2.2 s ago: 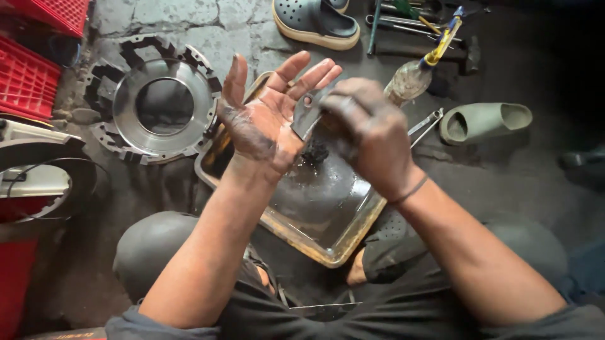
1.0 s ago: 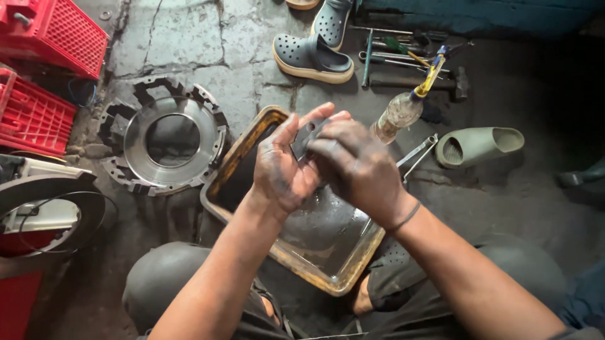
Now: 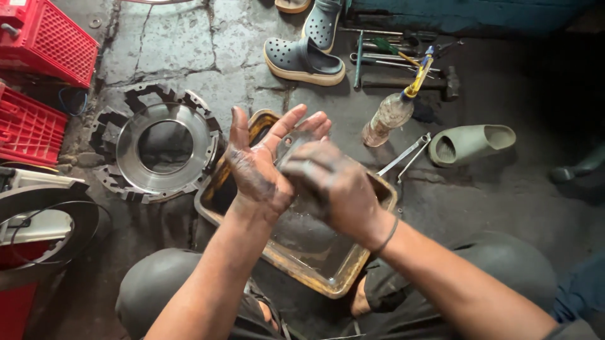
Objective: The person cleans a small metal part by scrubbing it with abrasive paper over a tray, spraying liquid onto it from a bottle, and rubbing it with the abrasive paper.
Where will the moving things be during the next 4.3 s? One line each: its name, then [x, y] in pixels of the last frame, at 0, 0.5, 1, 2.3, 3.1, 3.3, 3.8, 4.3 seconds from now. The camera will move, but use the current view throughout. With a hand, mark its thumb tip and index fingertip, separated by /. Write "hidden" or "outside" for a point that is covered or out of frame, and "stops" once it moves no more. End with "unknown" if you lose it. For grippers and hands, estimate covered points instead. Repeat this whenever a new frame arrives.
small curved metal plate with hole: [295, 146] [298, 139] [302, 138] [303, 133] [309, 132] [303, 126] [301, 135] [313, 130]
piece of dark abrasive paper: [306, 144] [310, 137] hidden [319, 134] [357, 102] [358, 110] [362, 116] [365, 112]
left hand: [232, 107]/[306, 108] [223, 108]/[307, 103] [225, 107]/[309, 102] [228, 108]/[308, 100] [252, 112]/[303, 99] [295, 133]/[292, 100] [286, 115]/[289, 131] [322, 138]/[312, 118]
right hand: [302, 180]/[292, 160] [314, 155]/[303, 134] [308, 173]/[294, 154] [319, 154]/[311, 132] [370, 98]/[362, 93] [383, 102]/[376, 98] [375, 110]/[371, 114] [374, 107]/[361, 94]

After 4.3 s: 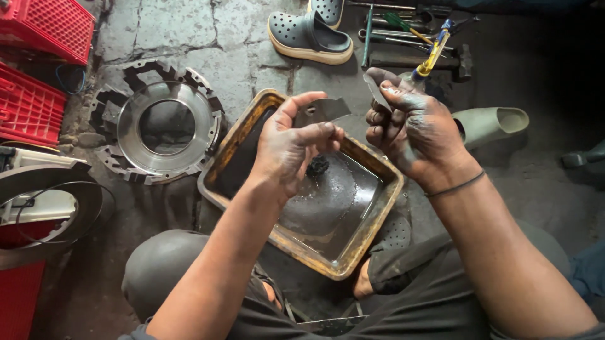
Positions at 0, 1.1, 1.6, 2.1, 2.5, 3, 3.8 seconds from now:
small curved metal plate with hole: [321, 111] [307, 114] [310, 124] [307, 131] [312, 129] [305, 133] [300, 130]
piece of dark abrasive paper: [377, 93] [376, 96] [365, 103] [364, 107] [352, 105] [355, 122] [313, 132]
left hand: [331, 120]/[320, 99] [327, 108]/[306, 119] [287, 86]/[323, 95] [285, 99]/[316, 91] [291, 98]/[321, 95] [277, 98]/[319, 104] [234, 78]/[311, 74]
right hand: [386, 87]/[373, 73] [385, 87]/[373, 76] [388, 96]/[372, 77] [385, 98]/[367, 80] [373, 107]/[359, 83] [370, 111]/[369, 91] [321, 147]/[308, 118]

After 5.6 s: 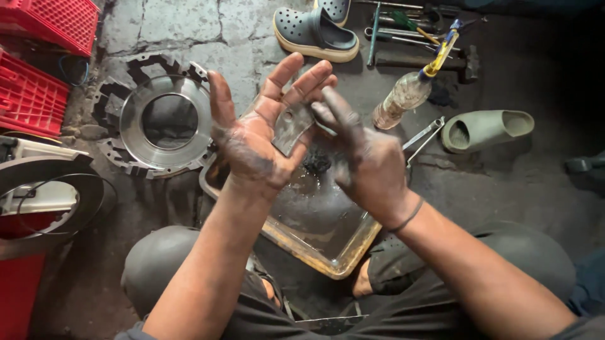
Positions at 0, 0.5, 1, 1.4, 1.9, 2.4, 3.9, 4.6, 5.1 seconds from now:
small curved metal plate with hole: [293, 127] [299, 125] [294, 126] [297, 130] [292, 138] [307, 131] [298, 138] [304, 133] [294, 135]
piece of dark abrasive paper: [323, 121] [323, 122] [322, 122] [316, 134] [307, 149] [298, 165] [318, 134] stops
left hand: [207, 79]/[299, 58] [205, 78]/[299, 54] [206, 79]/[300, 54] [209, 78]/[299, 55] [214, 80]/[293, 58] [230, 83]/[288, 54] [233, 95]/[282, 48] [230, 90]/[280, 46] [215, 82]/[271, 46]
right hand: [329, 147]/[321, 100] [315, 176]/[290, 145] [327, 144]/[314, 107] [323, 167]/[303, 129] [320, 157]/[305, 118] [314, 166]/[295, 132] [327, 150]/[310, 113] [318, 167]/[298, 128] [327, 153]/[310, 113]

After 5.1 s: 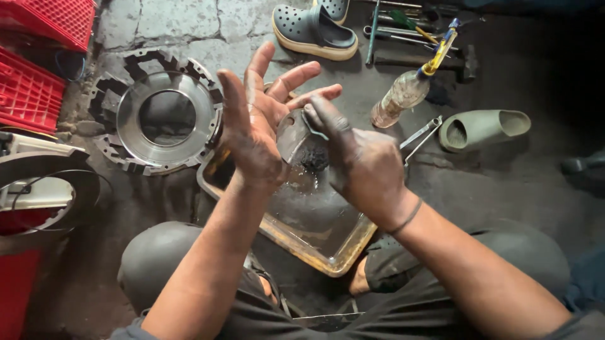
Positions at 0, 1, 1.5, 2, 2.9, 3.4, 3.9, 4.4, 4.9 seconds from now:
small curved metal plate with hole: [294, 133] [290, 132] [292, 126] [292, 125] [299, 128] [302, 136] [305, 138] [304, 138] [299, 136]
piece of dark abrasive paper: [317, 131] hidden hidden hidden [349, 120] [338, 126] [337, 125] [326, 131] [304, 157]
left hand: [216, 78]/[272, 44] [214, 73]/[278, 61] [216, 70]/[276, 63] [216, 67]/[278, 62] [227, 61]/[283, 66] [247, 74]/[292, 81] [256, 78]/[300, 83] [256, 78]/[300, 83] [246, 80]/[292, 90]
right hand: [326, 151]/[310, 111] [322, 163]/[302, 120] [315, 170]/[290, 135] [321, 161]/[302, 120] [366, 119]/[356, 102] [356, 126]/[353, 111] [349, 131]/[348, 117] [330, 140]/[327, 122] [317, 158]/[301, 141]

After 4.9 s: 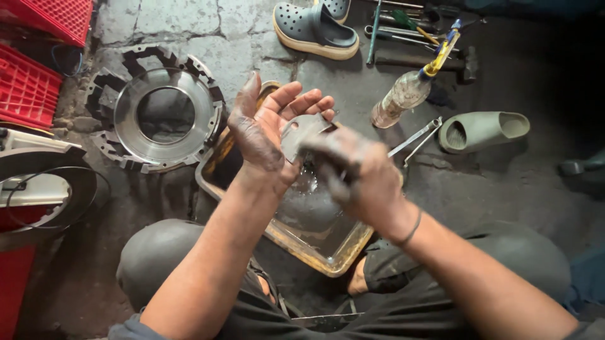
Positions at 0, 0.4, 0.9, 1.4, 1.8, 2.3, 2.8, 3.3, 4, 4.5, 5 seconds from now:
small curved metal plate with hole: [302, 133] [303, 133] [299, 134] [301, 132] [301, 135] [310, 137] [308, 117] [316, 105] [315, 107] [321, 110] [333, 116]
piece of dark abrasive paper: [308, 155] [301, 162] [320, 129] [319, 130] [319, 131] [355, 113] [372, 100] [370, 101] [376, 98] [370, 98] [369, 97]
left hand: [250, 75]/[296, 86] [246, 77]/[294, 87] [245, 77]/[293, 85] [245, 78]/[293, 85] [244, 78]/[295, 85] [300, 100]/[313, 107] [319, 105]/[308, 96] [306, 92]/[308, 108] [324, 123]/[317, 83] [322, 95]/[323, 102] [333, 103]/[325, 117]
right hand: [321, 156]/[305, 138] [316, 170]/[301, 149] [325, 141]/[314, 122] [313, 165]/[299, 144] [329, 142]/[314, 135] [368, 114]/[361, 116] [382, 105]/[375, 98] [382, 106]/[374, 100] [387, 106]/[379, 98] [381, 104]/[372, 96] [390, 103]/[367, 86]

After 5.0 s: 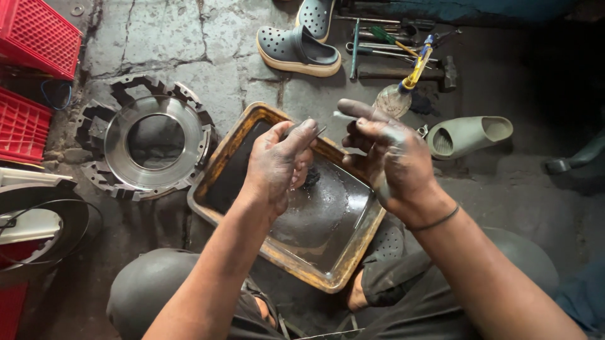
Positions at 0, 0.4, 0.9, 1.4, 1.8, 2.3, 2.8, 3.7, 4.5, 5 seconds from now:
small curved metal plate with hole: [313, 135] [312, 141] [318, 149] [322, 149] [319, 145] [306, 133] [325, 144] [321, 146] [306, 138] [316, 143]
piece of dark abrasive paper: [345, 115] [336, 123] [336, 128] [339, 126] [336, 124] [332, 124] [342, 115] [333, 116] [324, 133] [331, 120]
left hand: [311, 123]/[305, 136] [299, 140]/[312, 132] [310, 141]/[319, 143] [315, 144]/[325, 143] [313, 143]/[321, 141] [306, 136]/[311, 135] [318, 142]/[323, 142] [316, 142]/[319, 144] [295, 113]/[304, 144] [301, 120]/[306, 158]
right hand: [364, 120]/[342, 105] [344, 123]/[343, 103] [327, 132]/[332, 148] [328, 128]/[332, 143] [328, 127]/[329, 141] [324, 130]/[323, 141] [336, 115]/[340, 142] [333, 126]/[333, 137] [321, 140]/[321, 151] [325, 126]/[321, 145]

